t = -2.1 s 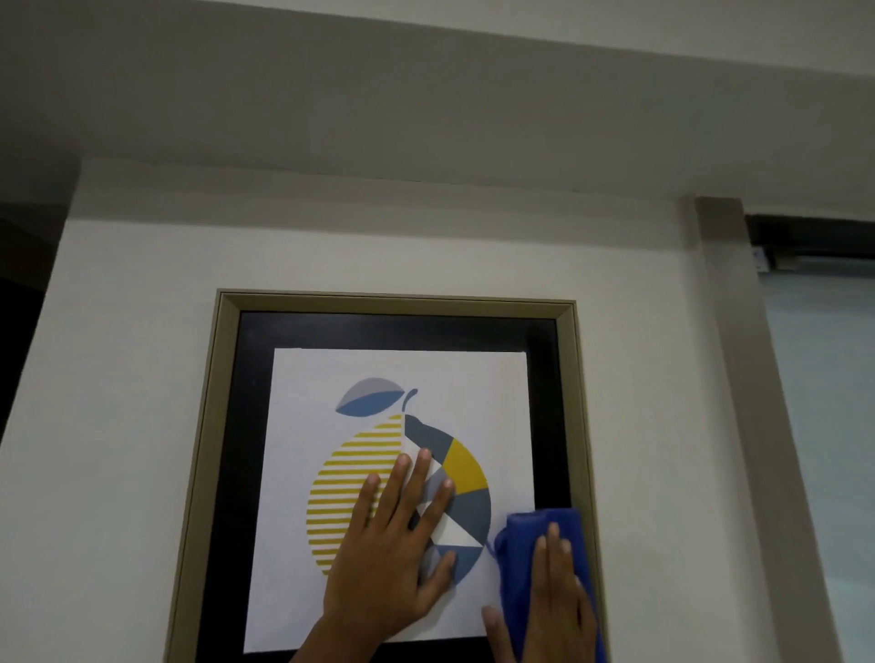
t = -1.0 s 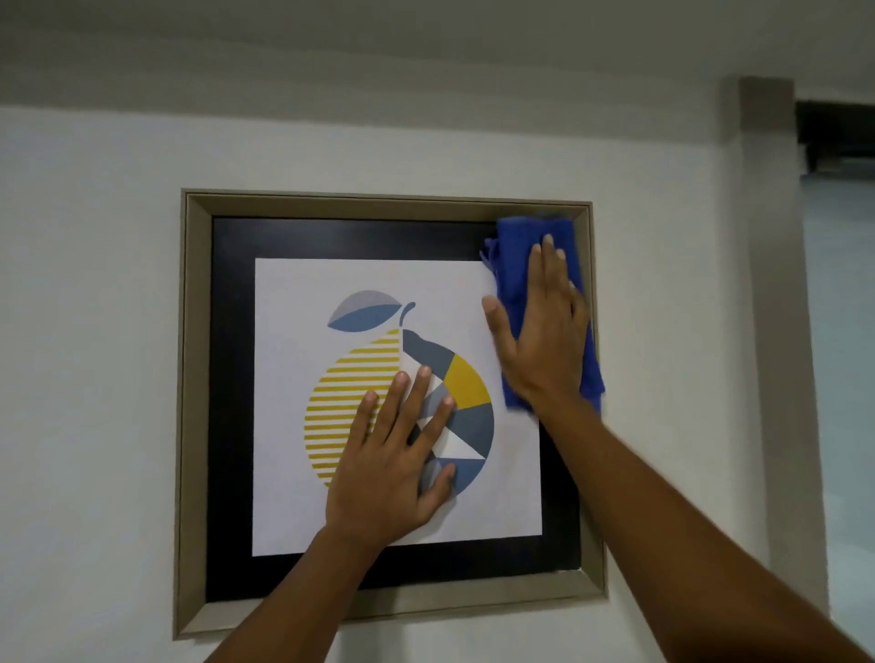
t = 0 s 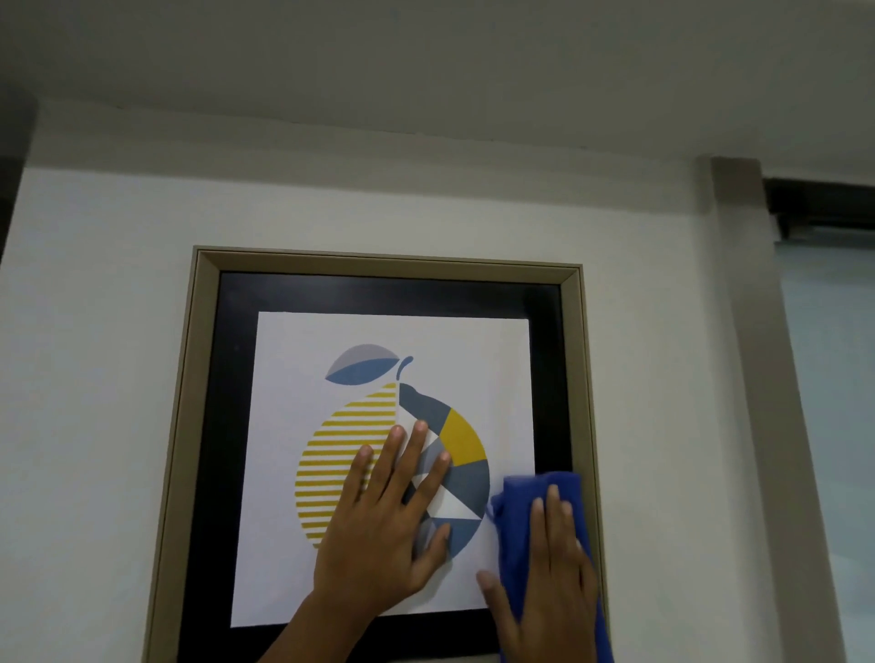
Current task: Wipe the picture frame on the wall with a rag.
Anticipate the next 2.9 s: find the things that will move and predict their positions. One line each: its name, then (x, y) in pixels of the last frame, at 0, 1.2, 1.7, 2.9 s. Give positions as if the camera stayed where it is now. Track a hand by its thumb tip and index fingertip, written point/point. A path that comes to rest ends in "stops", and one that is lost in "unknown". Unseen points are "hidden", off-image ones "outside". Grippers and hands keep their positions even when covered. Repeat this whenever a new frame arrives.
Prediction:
blue rag: (547, 574) (542, 441) (539, 392) outside
left hand: (448, 520)/(437, 445) (448, 519)/(439, 448) (444, 513)/(438, 445) outside
right hand: (482, 554)/(533, 496) (483, 424)/(537, 376) (484, 370)/(539, 328) outside

